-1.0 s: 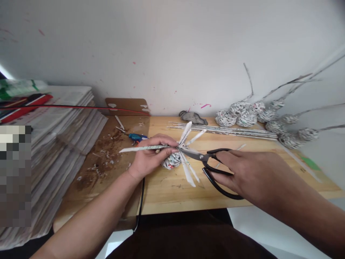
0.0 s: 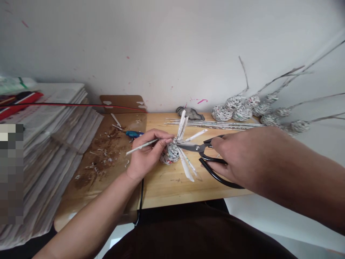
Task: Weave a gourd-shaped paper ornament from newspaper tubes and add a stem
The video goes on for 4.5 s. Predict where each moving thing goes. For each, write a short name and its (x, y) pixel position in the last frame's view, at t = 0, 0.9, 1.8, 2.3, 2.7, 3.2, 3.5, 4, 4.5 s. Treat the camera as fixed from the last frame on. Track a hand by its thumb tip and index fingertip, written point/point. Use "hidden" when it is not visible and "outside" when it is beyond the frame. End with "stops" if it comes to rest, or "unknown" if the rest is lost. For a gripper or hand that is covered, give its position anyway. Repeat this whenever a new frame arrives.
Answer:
black-handled scissors: (204, 151) (207, 144) (240, 145) (216, 147) (205, 152) (200, 153) (197, 153) (194, 155) (196, 161)
left hand: (171, 139)/(172, 138) (168, 136)/(168, 132) (176, 143)/(175, 137) (172, 139)/(171, 139) (172, 141)/(172, 140) (171, 142)/(173, 140) (171, 141)/(171, 140) stops
right hand: (218, 156)/(229, 161) (212, 148)/(224, 151) (231, 145)/(239, 154) (213, 153)/(222, 159) (199, 162)/(210, 158) (199, 159)/(202, 149) (196, 158)/(201, 151) (191, 162)/(200, 161) (192, 170)/(196, 169)

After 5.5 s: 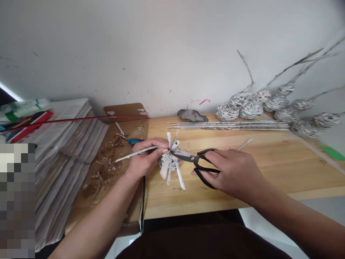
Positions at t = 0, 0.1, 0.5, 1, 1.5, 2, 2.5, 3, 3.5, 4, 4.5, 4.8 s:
woven newspaper gourd ornament: (170, 159) (171, 160) (170, 159) (169, 160) (170, 160) (170, 161) (171, 160) (169, 157) (169, 157) (168, 154) (164, 159) (163, 155)
black-handled scissors: (198, 161) (198, 163) (197, 166) (197, 166) (197, 166) (197, 164) (208, 164) (205, 154) (204, 158) stops
left hand: (169, 150)/(168, 148) (169, 150)/(168, 148) (169, 150)/(169, 148) (169, 151)/(168, 149) (169, 152)/(170, 149) (170, 151)/(170, 148) (171, 151)/(171, 149) (167, 147)/(165, 146) (164, 146)/(160, 142) (163, 144)/(159, 141) (161, 146)/(159, 144) (155, 145)/(155, 143)
right hand: (199, 167)/(204, 159) (199, 169)/(203, 160) (192, 177)/(207, 174) (195, 178)/(212, 177) (195, 178)/(208, 175) (196, 171)/(206, 163) (197, 166)/(211, 174) (210, 160)/(210, 156) (215, 169)/(215, 170) (239, 224)/(233, 233) (209, 201)/(219, 207) (169, 164)/(175, 170)

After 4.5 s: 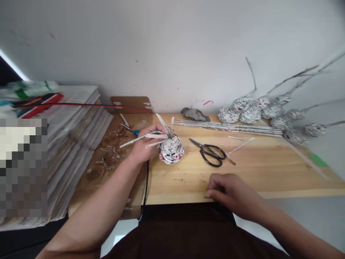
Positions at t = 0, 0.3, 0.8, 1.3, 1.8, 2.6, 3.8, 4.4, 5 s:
woven newspaper gourd ornament: (171, 149) (170, 146) (136, 128) (108, 146) (110, 165) (127, 174) (130, 173) (127, 174) (108, 167)
blue hot glue gun: (136, 132) (136, 132) (136, 132) (147, 133) (176, 131) (174, 163) (175, 167) (175, 169) (167, 147)
left hand: (171, 136)/(167, 136) (166, 135)/(165, 133) (126, 113)/(121, 117) (95, 144)/(91, 143) (100, 157)/(94, 159) (123, 163)/(121, 163) (125, 164)/(123, 162) (120, 163)/(117, 163) (90, 156)/(83, 159)
right hand: (208, 191)/(216, 197) (175, 155)/(178, 162) (151, 153)/(161, 160) (146, 140)/(147, 142) (172, 138)/(170, 145) (166, 178)/(176, 186) (167, 180)/(169, 179) (170, 184)/(170, 176) (164, 147)/(164, 156)

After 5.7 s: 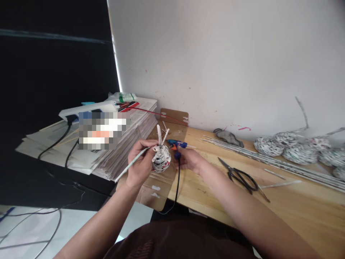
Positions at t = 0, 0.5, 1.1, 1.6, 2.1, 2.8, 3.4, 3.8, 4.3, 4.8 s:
woven newspaper gourd ornament: (161, 158) (200, 164) (215, 158) (213, 159) (216, 160) (215, 161) (214, 160) (213, 160) (213, 167) (214, 163)
blue hot glue gun: (177, 146) (180, 144) (183, 141) stops
left hand: (157, 146)/(154, 146) (201, 151)/(197, 151) (218, 143)/(214, 143) (216, 148)/(215, 146) (217, 151)/(217, 150) (215, 148)/(213, 149) (214, 147)/(215, 144) (216, 148)/(213, 144) (215, 148)/(211, 148) (216, 148)/(210, 147)
right hand: (177, 147)/(176, 152) (202, 157)/(205, 151) (220, 146)/(222, 145) (220, 150)/(220, 149) (220, 152)/(222, 153) (220, 151)/(220, 151) (219, 153)/(221, 149) (218, 152)/(220, 151) (217, 152)/(221, 151) (219, 152)/(218, 153)

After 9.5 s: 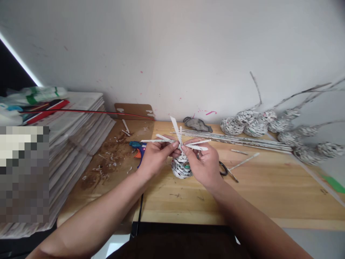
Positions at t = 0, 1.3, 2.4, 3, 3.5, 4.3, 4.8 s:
right hand: (183, 146)/(184, 147) (182, 147)/(184, 147) (179, 152)/(183, 150) (178, 151)/(181, 150) (182, 150)/(183, 148) (183, 146)/(183, 145) (187, 147)/(186, 146)

